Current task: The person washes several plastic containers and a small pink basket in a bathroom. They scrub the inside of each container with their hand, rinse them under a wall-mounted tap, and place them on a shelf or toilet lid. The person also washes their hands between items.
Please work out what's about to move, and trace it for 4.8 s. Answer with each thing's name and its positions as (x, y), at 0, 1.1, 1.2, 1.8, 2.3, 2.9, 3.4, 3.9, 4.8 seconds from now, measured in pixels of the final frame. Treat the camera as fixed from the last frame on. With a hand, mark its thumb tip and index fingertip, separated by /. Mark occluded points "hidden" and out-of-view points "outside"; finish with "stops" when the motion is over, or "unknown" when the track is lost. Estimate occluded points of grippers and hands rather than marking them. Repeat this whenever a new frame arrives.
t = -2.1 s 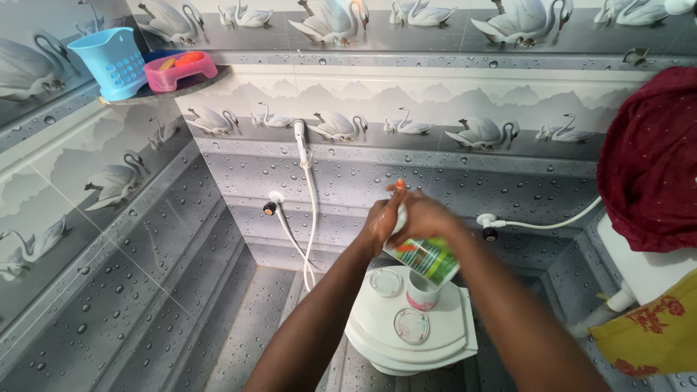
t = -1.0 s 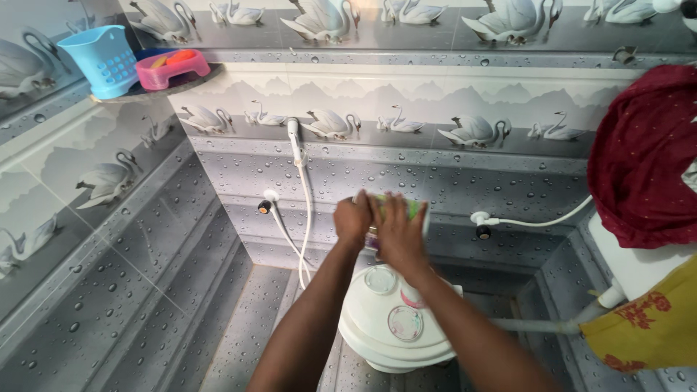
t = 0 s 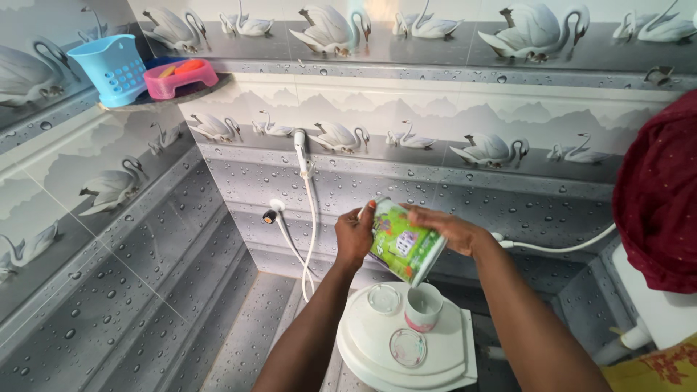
white tub with green label: (405, 243) (386, 230) (392, 236) (400, 236) (402, 230) (405, 228) (408, 225) (412, 224) (428, 204)
left hand: (373, 203)/(377, 217) (346, 210)/(354, 222) (354, 210)/(361, 223) (360, 208)/(360, 221) (362, 205)/(364, 221) (363, 203)/(371, 220) (365, 202)/(375, 219) (371, 200)/(381, 220) (381, 211)/(397, 218)
right hand: (412, 216)/(399, 208) (413, 208)/(411, 201) (426, 196)/(422, 204) (435, 199)/(425, 211) (430, 195)/(422, 202) (443, 188)/(434, 198) (442, 191)/(441, 188) (442, 179)/(436, 192) (422, 229)/(440, 199)

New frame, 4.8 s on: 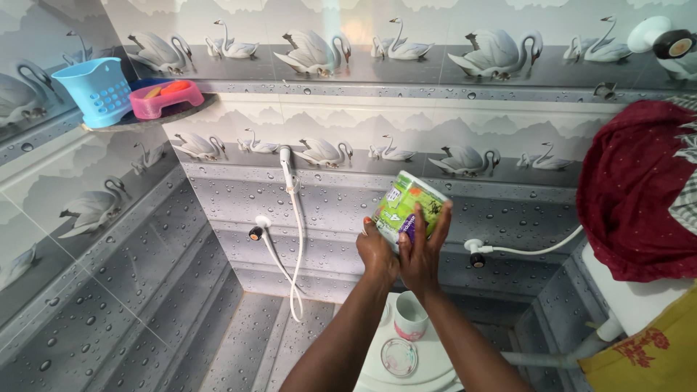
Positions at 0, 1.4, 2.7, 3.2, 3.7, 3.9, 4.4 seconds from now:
white tub with green label: (409, 210) (413, 252) (390, 218) (402, 219) (405, 226) (411, 220) (408, 213)
left hand: (365, 220)/(382, 226) (353, 201)/(380, 222) (356, 213)/(380, 209) (372, 209)/(379, 209) (388, 215)/(371, 210) (386, 208)/(394, 210) (376, 203)/(391, 201)
right hand: (404, 234)/(420, 205) (366, 264)/(369, 223) (395, 227)/(388, 213) (374, 252)/(374, 231) (374, 273)/(382, 232) (391, 235)/(385, 214) (379, 239)/(377, 217)

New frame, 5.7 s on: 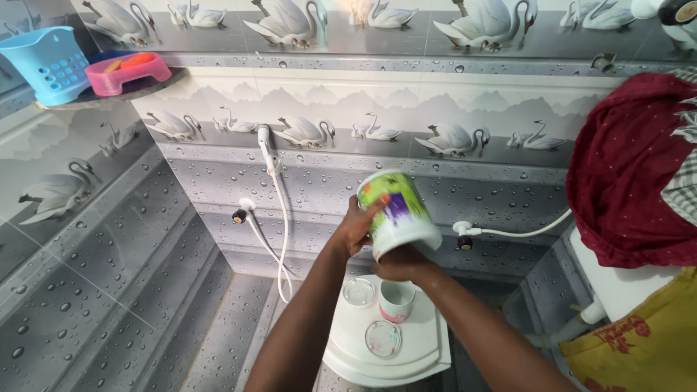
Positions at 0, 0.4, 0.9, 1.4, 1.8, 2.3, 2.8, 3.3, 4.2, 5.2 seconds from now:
white tub with green label: (397, 213) (402, 208) (407, 208) (387, 213) (414, 215) (415, 215) (389, 203) (388, 201) (395, 213) (391, 213)
left hand: (383, 200)/(363, 199) (371, 196)/(381, 198) (373, 197)/(402, 204) (365, 198)/(377, 195) (387, 202)/(385, 207) (389, 205)/(384, 206) (361, 197)/(357, 196) (367, 193)/(355, 186) (391, 199)/(366, 190) (384, 203)/(353, 199)
right hand: (383, 266)/(370, 238) (373, 226)/(370, 216) (378, 230)/(379, 206) (384, 234)/(377, 216) (419, 206)/(399, 200) (418, 199)/(400, 192) (401, 199)/(387, 191) (368, 235)/(366, 204) (373, 258)/(369, 230) (361, 252)/(364, 221)

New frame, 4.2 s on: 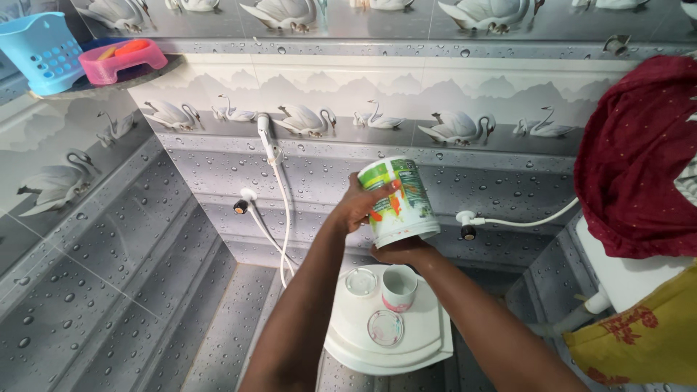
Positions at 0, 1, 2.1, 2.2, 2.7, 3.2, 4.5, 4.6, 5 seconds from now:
white tub with green label: (396, 201) (392, 202) (368, 220) (370, 227) (349, 239) (353, 276) (386, 294) stops
white mug with pink pattern: (399, 289) (399, 289) (399, 289) (399, 289) (399, 289) (399, 289) (383, 258) (379, 260) (386, 245)
left hand: (392, 188)/(367, 178) (385, 192)/(354, 188) (351, 207)/(329, 227) (352, 211)/(347, 227) (342, 247)/(338, 254) (341, 297)/(335, 291) (356, 283)/(354, 288) (350, 270)/(356, 276) (361, 234)/(380, 234)
right hand: (375, 248)/(370, 220) (363, 242)/(365, 211) (375, 260)/(369, 257) (376, 258)/(370, 258) (373, 260)/(366, 241) (409, 321)/(396, 302) (391, 279)/(389, 274) (384, 277)/(383, 273) (375, 259)/(367, 257)

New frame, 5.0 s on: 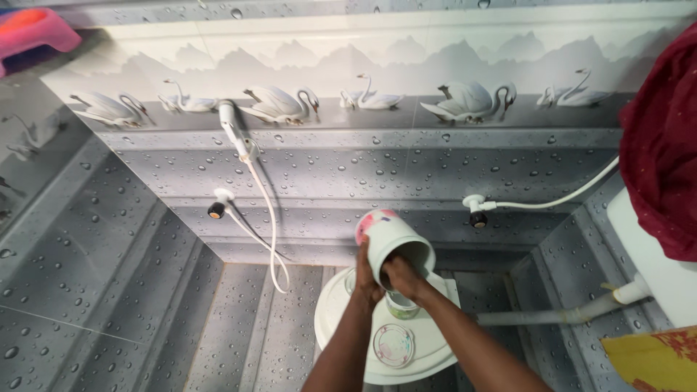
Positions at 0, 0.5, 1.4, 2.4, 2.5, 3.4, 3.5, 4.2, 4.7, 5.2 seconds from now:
white mug with pink pattern: (393, 246) (402, 241) (400, 242) (378, 240) (383, 241) (381, 234) (380, 230) (384, 235) (360, 230) (405, 234)
left hand: (363, 237)/(385, 233) (372, 231)/(372, 229) (366, 229)/(369, 231) (357, 220)/(335, 228) (355, 222)/(340, 225) (350, 223)/(344, 230) (344, 226)/(357, 217) (368, 221)/(344, 222) (334, 214)/(322, 223) (367, 218)/(384, 222)
right hand: (381, 264)/(371, 260) (382, 225)/(381, 220) (367, 240)/(372, 222) (383, 290)/(363, 265) (370, 285)/(358, 262) (366, 273)/(363, 250) (361, 253)/(357, 247) (379, 283)/(363, 253) (379, 283)/(365, 266) (387, 216)/(382, 205)

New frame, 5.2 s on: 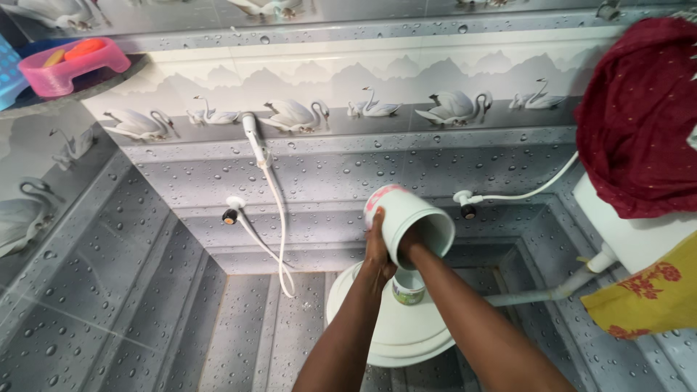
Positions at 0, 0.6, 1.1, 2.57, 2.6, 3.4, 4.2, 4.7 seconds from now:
white mug with pink pattern: (408, 224) (406, 219) (373, 217) (408, 240) (410, 235) (419, 215) (418, 247) (419, 232)
left hand: (379, 209)/(389, 217) (382, 205)/(368, 223) (337, 205)/(363, 207) (387, 201)/(382, 200) (385, 201)/(382, 198) (359, 174)/(380, 198) (387, 196)/(385, 217) (357, 196)/(379, 210)
right hand: (391, 214)/(385, 206) (388, 207)/(383, 201) (403, 222)/(409, 206) (391, 201)/(383, 195) (388, 209)/(378, 199) (378, 246)/(371, 182) (391, 248)/(385, 206) (380, 261)/(374, 203)

